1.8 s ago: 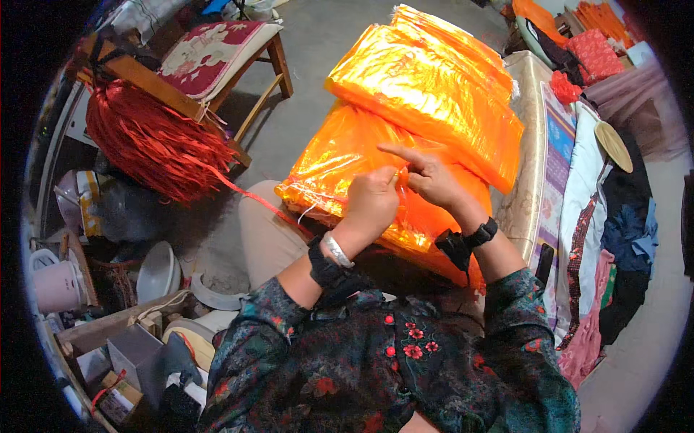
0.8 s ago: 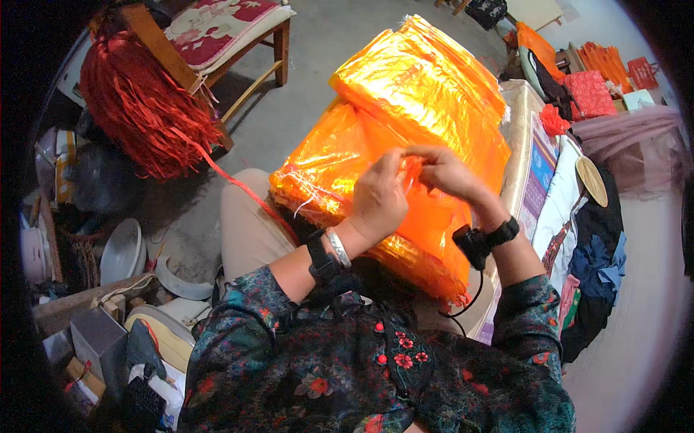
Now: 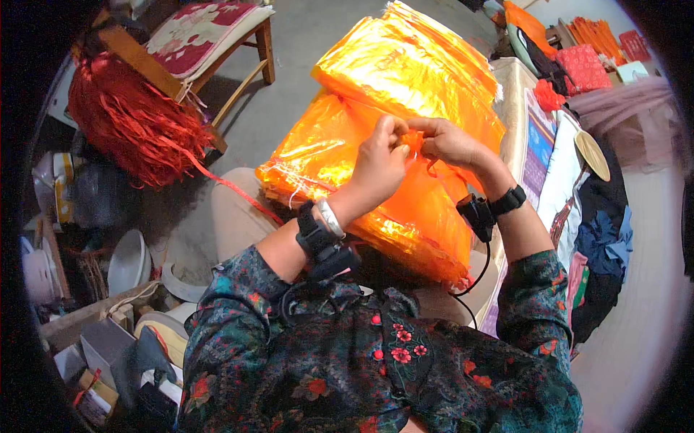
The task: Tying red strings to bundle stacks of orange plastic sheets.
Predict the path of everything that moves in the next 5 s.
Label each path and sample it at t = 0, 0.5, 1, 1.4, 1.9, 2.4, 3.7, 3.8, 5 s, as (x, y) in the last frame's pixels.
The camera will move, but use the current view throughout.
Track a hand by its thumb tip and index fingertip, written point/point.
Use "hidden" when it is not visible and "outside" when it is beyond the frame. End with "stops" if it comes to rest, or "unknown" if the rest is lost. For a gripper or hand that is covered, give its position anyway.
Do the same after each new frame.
orange plastic bag: (418, 173) (414, 162) (401, 156) (409, 159) (399, 144) (404, 162) (404, 159) (405, 159) (402, 172)
red plastic string: (432, 168) (450, 160) (457, 158) (457, 171) (406, 175) (398, 227) (437, 219) (446, 224) (371, 256)
left hand: (395, 153)/(399, 141) (395, 166)/(388, 168) (384, 146)/(383, 147) (417, 152)/(421, 155) (410, 153)/(403, 152) (395, 160)/(387, 159) (431, 173)/(423, 190) (435, 173)/(427, 191) (401, 178)/(403, 192)
right hand: (422, 149)/(400, 134) (440, 137)/(425, 125) (441, 137)/(435, 137) (431, 128)/(420, 105) (416, 172)/(410, 174) (404, 282)/(407, 293) (495, 267)/(489, 271) (469, 269)/(464, 275) (380, 284)/(379, 290)

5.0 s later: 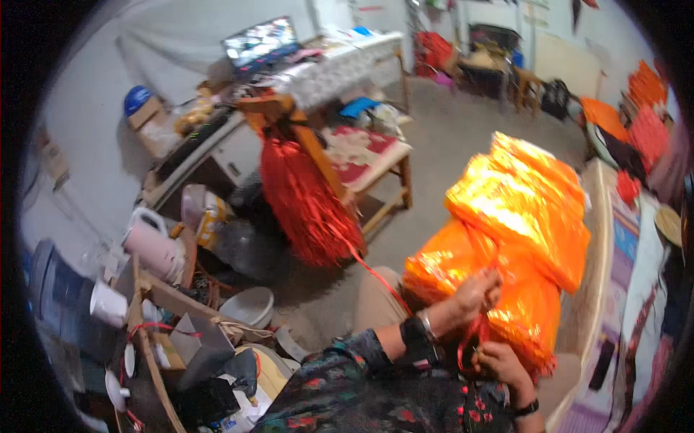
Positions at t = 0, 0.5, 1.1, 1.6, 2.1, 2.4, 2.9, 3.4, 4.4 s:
red plastic string: (473, 330) (492, 343) (478, 359) (465, 363) (489, 360) (490, 350) (466, 360) (463, 366) (482, 363)
thin metal threading needle: hidden (534, 308) (533, 311) (533, 314) hidden hidden hidden (511, 308) hidden
left hand: (498, 271)/(500, 281) (510, 319)/(510, 328) (504, 322)/(512, 326) (509, 331)/(520, 330) (512, 313)/(511, 325) (501, 323)/(497, 332) (488, 328)/(489, 330) (492, 319)/(495, 313) (502, 325)/(496, 324)
right hand: (476, 357)/(474, 363) (518, 312)/(517, 307) (509, 317)/(513, 314) (514, 319)/(517, 313) (520, 316)/(520, 315) (505, 327)/(504, 328) (498, 319)/(500, 326) (502, 311)/(495, 318) (508, 319)/(507, 327)

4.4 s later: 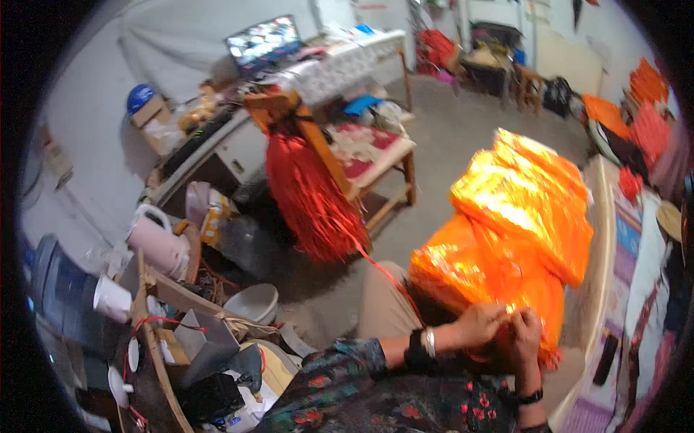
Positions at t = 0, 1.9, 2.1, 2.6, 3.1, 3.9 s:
orange plastic bag: (501, 265) (505, 264) (494, 261) (492, 266) (490, 258) (485, 286)
red plastic string: (488, 355) (483, 240) (421, 221) (442, 223) (442, 223) (450, 268)
left hand: (507, 317)/(501, 316) (462, 240)/(465, 239) (356, 207)/(359, 214) (473, 252)/(466, 248) (486, 241)/(480, 238) (414, 255)/(422, 250)
right hand: (513, 311)/(512, 319) (580, 245)/(572, 250) (548, 252)/(542, 255) (532, 260)/(528, 258) (496, 250)/(512, 249) (550, 352)/(551, 350)

